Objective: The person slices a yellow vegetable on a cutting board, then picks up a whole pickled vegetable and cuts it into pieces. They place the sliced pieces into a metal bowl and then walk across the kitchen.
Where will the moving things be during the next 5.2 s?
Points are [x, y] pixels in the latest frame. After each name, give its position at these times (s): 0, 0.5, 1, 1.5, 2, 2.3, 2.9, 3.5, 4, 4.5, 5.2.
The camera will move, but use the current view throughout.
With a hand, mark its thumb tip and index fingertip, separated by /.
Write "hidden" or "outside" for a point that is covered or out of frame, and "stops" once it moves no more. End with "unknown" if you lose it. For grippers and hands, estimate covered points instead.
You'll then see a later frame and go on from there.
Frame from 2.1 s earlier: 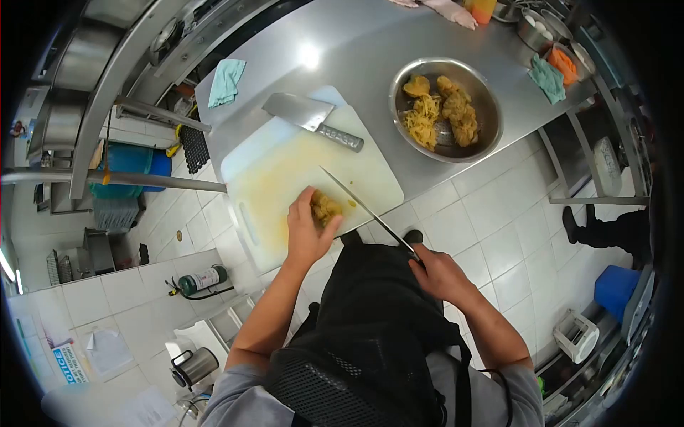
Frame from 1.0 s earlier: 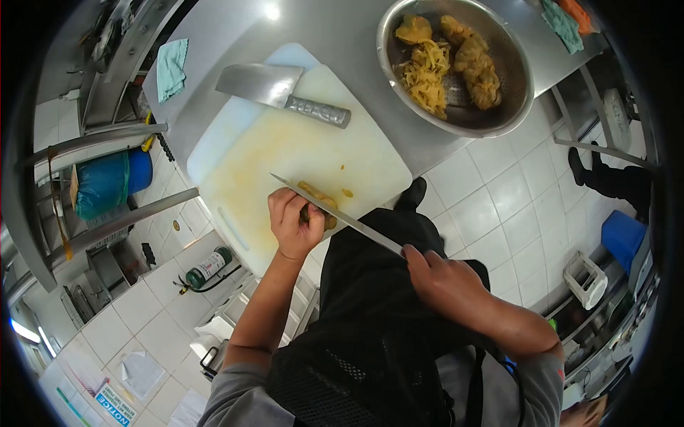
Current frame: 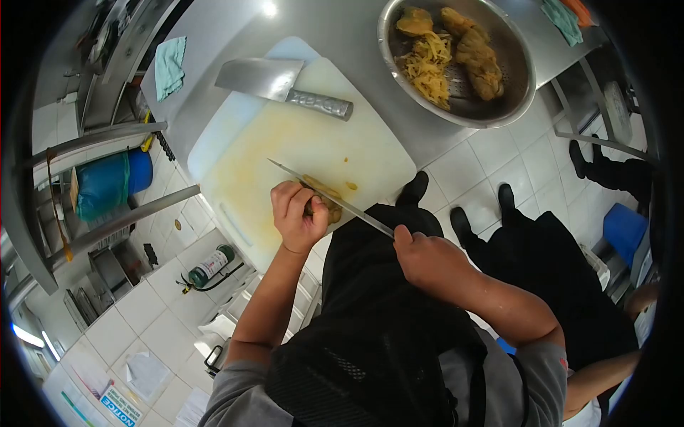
long chef's knife: [353, 209] [358, 210] [360, 211] [355, 210] [353, 217] [366, 224] [345, 208] [369, 218] [361, 209] [380, 212] [327, 161]
left hand: [314, 196]/[312, 190] [314, 195]/[312, 191] [316, 199]/[322, 182] [311, 195]/[308, 188] [312, 197]/[312, 192] [313, 197]/[311, 193] [312, 197]/[311, 191] [311, 197]/[311, 192] [320, 195]/[320, 177] [331, 193]/[328, 180] [320, 284]/[302, 278]
right hand: [413, 254]/[412, 243] [404, 246]/[412, 243] [407, 245]/[414, 240] [411, 250]/[418, 244] [414, 257]/[412, 244] [426, 266]/[425, 255] [408, 256]/[404, 240] [420, 254]/[420, 246] [403, 240]/[410, 229] [413, 234]/[423, 231] [394, 178]/[369, 162]

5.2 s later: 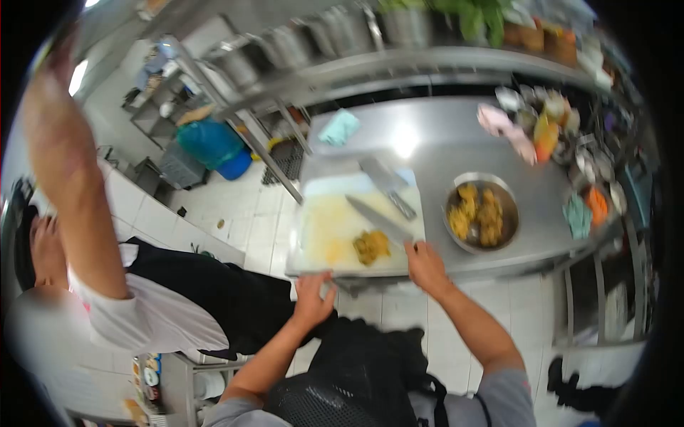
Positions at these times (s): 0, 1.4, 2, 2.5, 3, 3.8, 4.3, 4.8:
left hand: [333, 286]/[328, 272] [400, 418]/[399, 412] outside outside outside unknown
right hand: [414, 259]/[407, 241] outside outside outside outside unknown

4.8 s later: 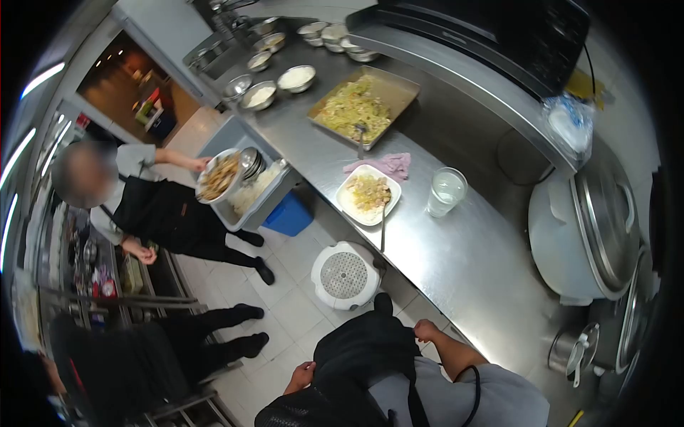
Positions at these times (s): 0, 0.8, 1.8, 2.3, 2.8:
left hand: [314, 358]/[314, 359] outside [344, 415]/[343, 418] [348, 409]/[349, 409] [367, 419]/[366, 421]
right hand: [411, 331]/[414, 333] [419, 363]/[421, 361] [441, 340]/[444, 344] [434, 341]/[437, 344] [428, 346]/[431, 347]

